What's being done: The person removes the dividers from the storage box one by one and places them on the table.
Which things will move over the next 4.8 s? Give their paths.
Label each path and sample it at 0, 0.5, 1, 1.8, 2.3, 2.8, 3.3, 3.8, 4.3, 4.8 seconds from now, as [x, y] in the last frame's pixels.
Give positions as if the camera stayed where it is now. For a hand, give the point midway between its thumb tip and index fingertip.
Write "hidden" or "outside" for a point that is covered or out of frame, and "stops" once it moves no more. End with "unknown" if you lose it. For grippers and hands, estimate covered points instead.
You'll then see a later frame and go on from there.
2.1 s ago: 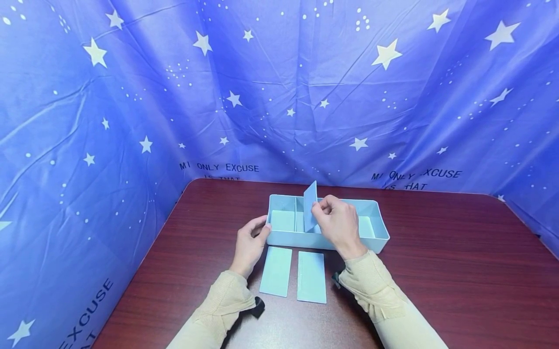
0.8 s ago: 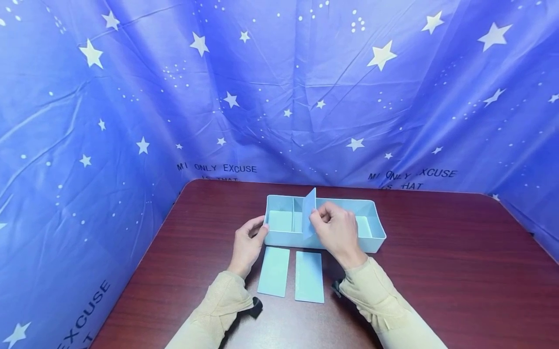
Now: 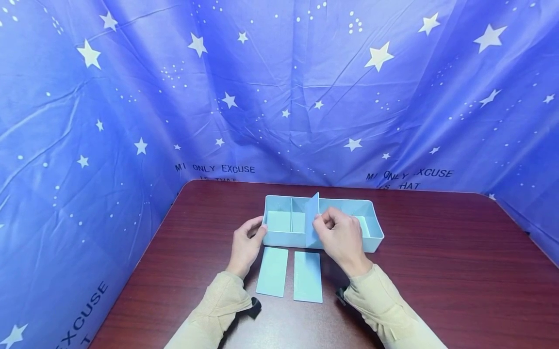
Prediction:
light blue plastic divider: [312, 219] [316, 223] [319, 227] [326, 238] [330, 246] [337, 256] [340, 267] [337, 272] stops
right hand: [327, 223] [333, 227] [335, 231] [344, 241] [348, 250] [357, 263] [359, 271] [355, 275] stops

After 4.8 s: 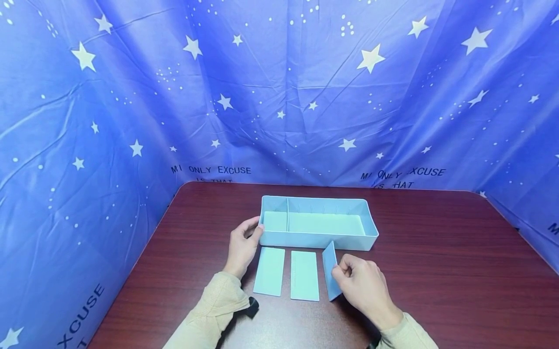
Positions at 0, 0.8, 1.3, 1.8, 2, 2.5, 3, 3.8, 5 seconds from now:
right hand: [350, 275] [361, 276] [365, 278] [369, 281] [369, 281] [369, 281] [362, 277] [338, 262] [312, 230]

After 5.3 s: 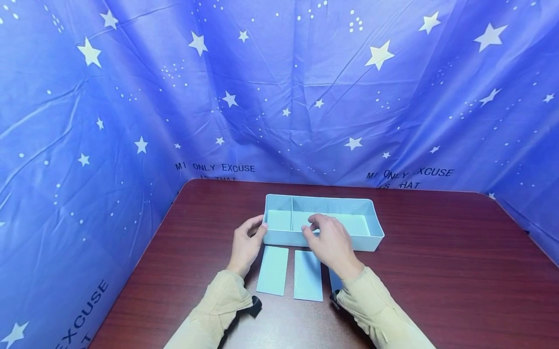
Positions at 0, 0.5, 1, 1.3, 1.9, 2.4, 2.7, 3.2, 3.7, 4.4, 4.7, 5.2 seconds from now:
right hand: [313, 225] [308, 224] [306, 226] [306, 225] [300, 225] [299, 224] [301, 224] [302, 223] [303, 222] [303, 219] [303, 216] [305, 212]

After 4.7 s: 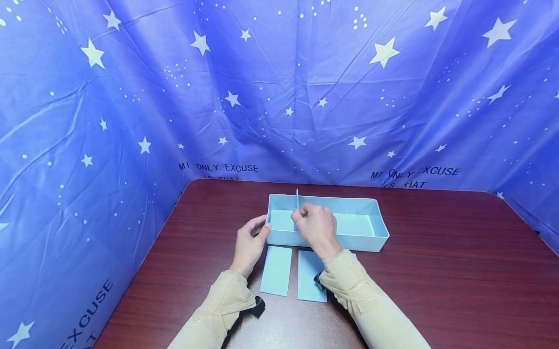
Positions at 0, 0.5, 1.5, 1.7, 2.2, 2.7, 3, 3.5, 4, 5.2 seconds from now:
light blue plastic divider: [297, 207] [298, 206] [298, 205] [300, 206] [305, 210] [309, 213] [313, 217] [317, 223] [327, 229] [348, 243]
right hand: [306, 217] [308, 213] [311, 211] [313, 213] [319, 219] [324, 223] [328, 226] [335, 230] [345, 238] [369, 254]

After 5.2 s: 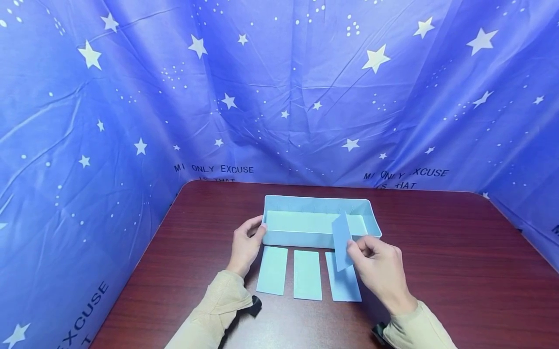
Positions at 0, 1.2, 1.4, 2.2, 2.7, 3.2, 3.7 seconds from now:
light blue plastic divider: [342, 241] [360, 262] [366, 265] [376, 270] [378, 271] [380, 272] [380, 275]
right hand: [363, 252] [383, 273] [389, 275] [397, 277] [400, 279] [405, 283] [409, 289]

